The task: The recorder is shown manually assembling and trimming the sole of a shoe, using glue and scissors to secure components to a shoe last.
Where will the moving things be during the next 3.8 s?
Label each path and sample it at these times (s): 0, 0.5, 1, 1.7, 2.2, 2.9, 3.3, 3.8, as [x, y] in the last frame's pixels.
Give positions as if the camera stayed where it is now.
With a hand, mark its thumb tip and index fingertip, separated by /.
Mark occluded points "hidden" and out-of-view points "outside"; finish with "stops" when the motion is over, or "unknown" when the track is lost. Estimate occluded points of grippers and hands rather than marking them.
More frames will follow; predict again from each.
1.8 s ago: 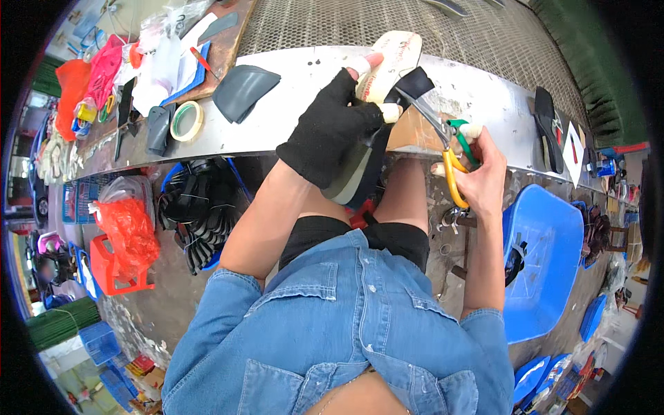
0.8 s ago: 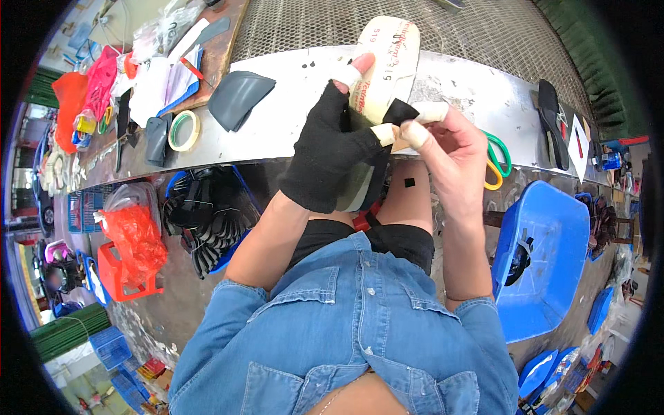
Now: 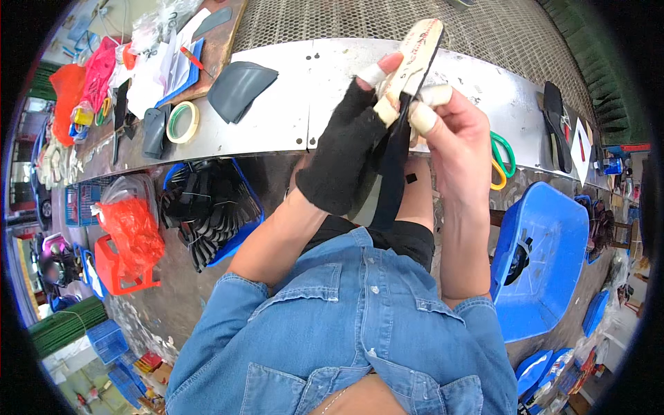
black insole with wrapped edge: [400, 114] [406, 121] [416, 116] [455, 77] [357, 94] [385, 123] [403, 123] [403, 138]
left hand: [393, 101]/[389, 58] [377, 102]/[408, 106] [394, 101]/[401, 109] [392, 147]/[382, 98] [329, 50]/[366, 73] [394, 100]/[392, 83] [399, 117]/[376, 67] [397, 105]/[383, 62]
right hand: [412, 111]/[410, 98] [445, 57]/[433, 37] [442, 47]/[457, 26] [520, 67]/[525, 61] [444, 129]/[461, 87] [424, 79]/[413, 76] [426, 81]/[416, 81] [430, 82]/[419, 76]

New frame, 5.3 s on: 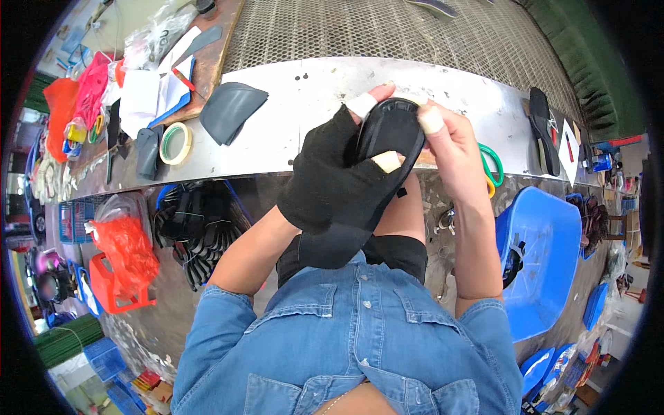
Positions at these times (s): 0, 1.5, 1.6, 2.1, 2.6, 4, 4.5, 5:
black insole with wrapped edge: [379, 178] [381, 182] [371, 182] [360, 193] [340, 126] [365, 155] [345, 95] [364, 111]
left hand: [391, 160]/[382, 91] [379, 130]/[382, 88] [380, 133]/[380, 88] [379, 185]/[383, 126] [364, 156]/[363, 128] [341, 134]/[349, 145] [316, 90]/[314, 98] [304, 133]/[293, 127]
right hand: [412, 118]/[401, 130] [413, 126]/[399, 116] [405, 133]/[395, 120] [430, 124]/[401, 121] [443, 120]/[418, 120] [399, 121]/[392, 115] [434, 164]/[450, 138] [428, 148]/[428, 135]

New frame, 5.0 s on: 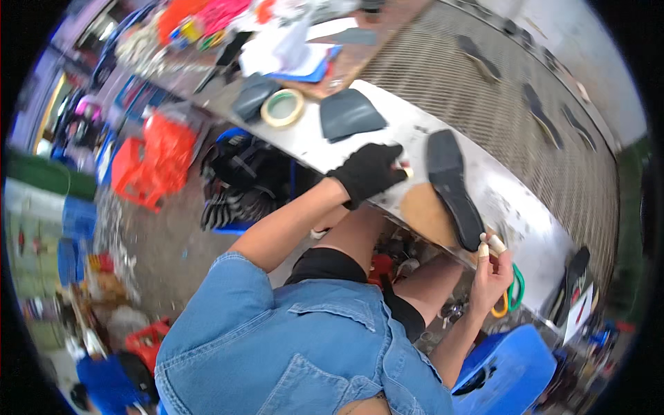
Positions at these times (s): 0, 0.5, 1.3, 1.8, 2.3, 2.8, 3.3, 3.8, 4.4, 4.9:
black insole with wrapped edge: [453, 189] [424, 164] [432, 161] [432, 161] [432, 161] [440, 176] [462, 198] [452, 228] [446, 220] [446, 225]
dark grey leather toe piece: [350, 113] [350, 113] [343, 108] [343, 104] [344, 118] [363, 125] [402, 145] [429, 155] [431, 165] [433, 174]
left hand: [402, 178]/[394, 166] [306, 134]/[304, 122] [322, 140]/[326, 129] [314, 129]/[316, 119] [328, 121]/[346, 114] [353, 137]/[352, 116] [388, 130]/[397, 127] [423, 146]/[441, 144] [424, 164]/[431, 150] [409, 194]/[423, 172]
right hand: [485, 248]/[491, 238] [401, 170]/[405, 159] [350, 122]/[348, 117] [351, 119]/[350, 119] [338, 145]/[340, 135] [424, 189]/[450, 178] [483, 211]/[476, 196] [476, 249]/[475, 231] [468, 239]/[464, 224] [476, 236]/[473, 216]

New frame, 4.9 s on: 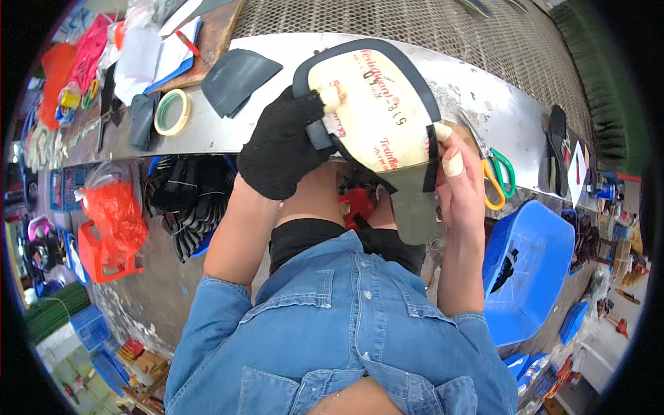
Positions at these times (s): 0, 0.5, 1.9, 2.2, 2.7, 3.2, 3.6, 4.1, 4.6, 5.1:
black insole with wrapped edge: [396, 145] [423, 134] [558, 140] [559, 154] stops
dark grey leather toe piece: [353, 95] [389, 79] [234, 77] [239, 78] stops
black insole with bare cream edge: hidden hidden outside outside outside [407, 99] stops
dark leather edging strip: hidden hidden hidden hidden hidden hidden [493, 270] [520, 275] [521, 240] [507, 254]
left hand: [333, 132]/[337, 99] [357, 99]/[376, 92] [299, 76]/[303, 61] [327, 87]/[326, 59] [313, 91]/[294, 63] [283, 64]/[274, 40] [248, 84]/[245, 64] [287, 86]/[288, 67] [392, 134]/[401, 123] [351, 131]/[357, 120]
right hand: [437, 148]/[423, 124] [457, 140]/[453, 121] [563, 128]/[576, 122] outside [408, 5]/outside [470, 175]/[494, 153] [495, 267]/[496, 269] [529, 271]/[528, 271] [525, 264]/[527, 259] [515, 264]/[518, 260]

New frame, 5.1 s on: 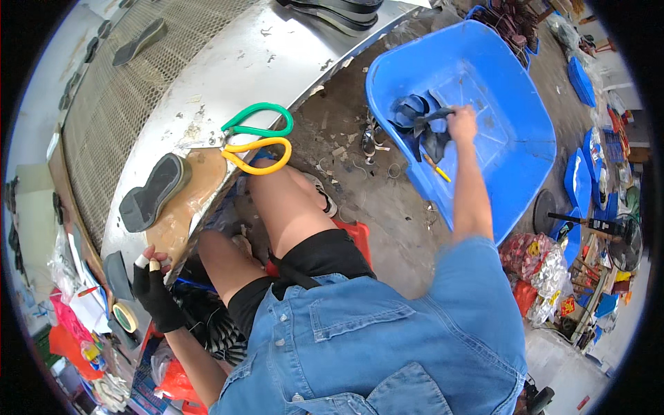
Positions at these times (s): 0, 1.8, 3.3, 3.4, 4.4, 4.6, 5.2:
scissors with yellow and green handles: [237, 142] [181, 116] [88, 259] stops
black insole with bare cream edge: [155, 192] [155, 192] [155, 192] [155, 192] [100, 170] [166, 263] [171, 335]
dark leather edging strip: [434, 117] hidden [147, 267] [142, 269] [114, 240] [120, 243] [114, 253]
left hand: [149, 262]/[147, 248] [118, 265]/[123, 243] [122, 290]/[137, 271] [118, 294]/[131, 275] [101, 265]/[113, 253] [106, 261]/[116, 248] [102, 283]/[105, 252]
right hand: [452, 116]/[452, 108] [206, 113]/[198, 99] [172, 225]/[159, 199] [168, 209]/[149, 180] [112, 233]/[99, 170] [117, 263]/[101, 220] [117, 314]/[100, 304]

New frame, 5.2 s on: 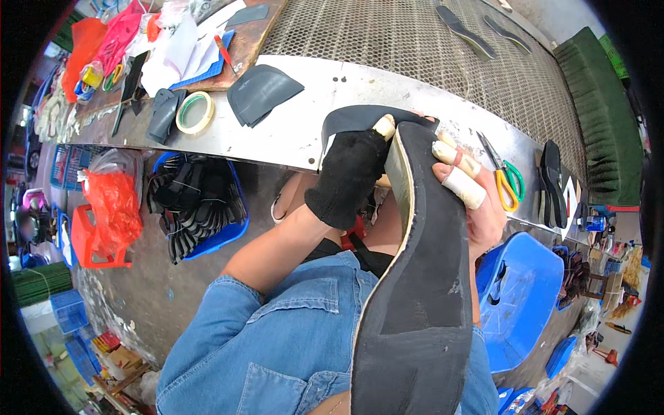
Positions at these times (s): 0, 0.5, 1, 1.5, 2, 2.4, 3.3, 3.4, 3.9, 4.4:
black insole with bare cream edge: [420, 259] [423, 259] [448, 249] [448, 237] [514, 197] [500, 139] [427, 227] [421, 228] [442, 217] [494, 156]
dark leather edging strip: [373, 114] [376, 115] [384, 102] [429, 118] [428, 121] [456, 99] [425, 130] [420, 130] [394, 111] [431, 103]
left hand: [384, 122]/[413, 122] [389, 125]/[414, 130] [369, 96]/[375, 100] [409, 141]/[423, 119] [433, 142]/[429, 129] [430, 123]/[425, 113] [402, 143]/[410, 124] [407, 148]/[414, 128] [410, 135]/[421, 119] [409, 121]/[399, 115]
right hand: [426, 189]/[438, 164] [430, 187]/[441, 163] [452, 170]/[460, 144] [450, 166]/[460, 134] [440, 160]/[461, 135] [422, 166]/[435, 142] [443, 162]/[450, 133] [437, 162]/[446, 134] [432, 163]/[442, 140] [416, 173]/[431, 146]

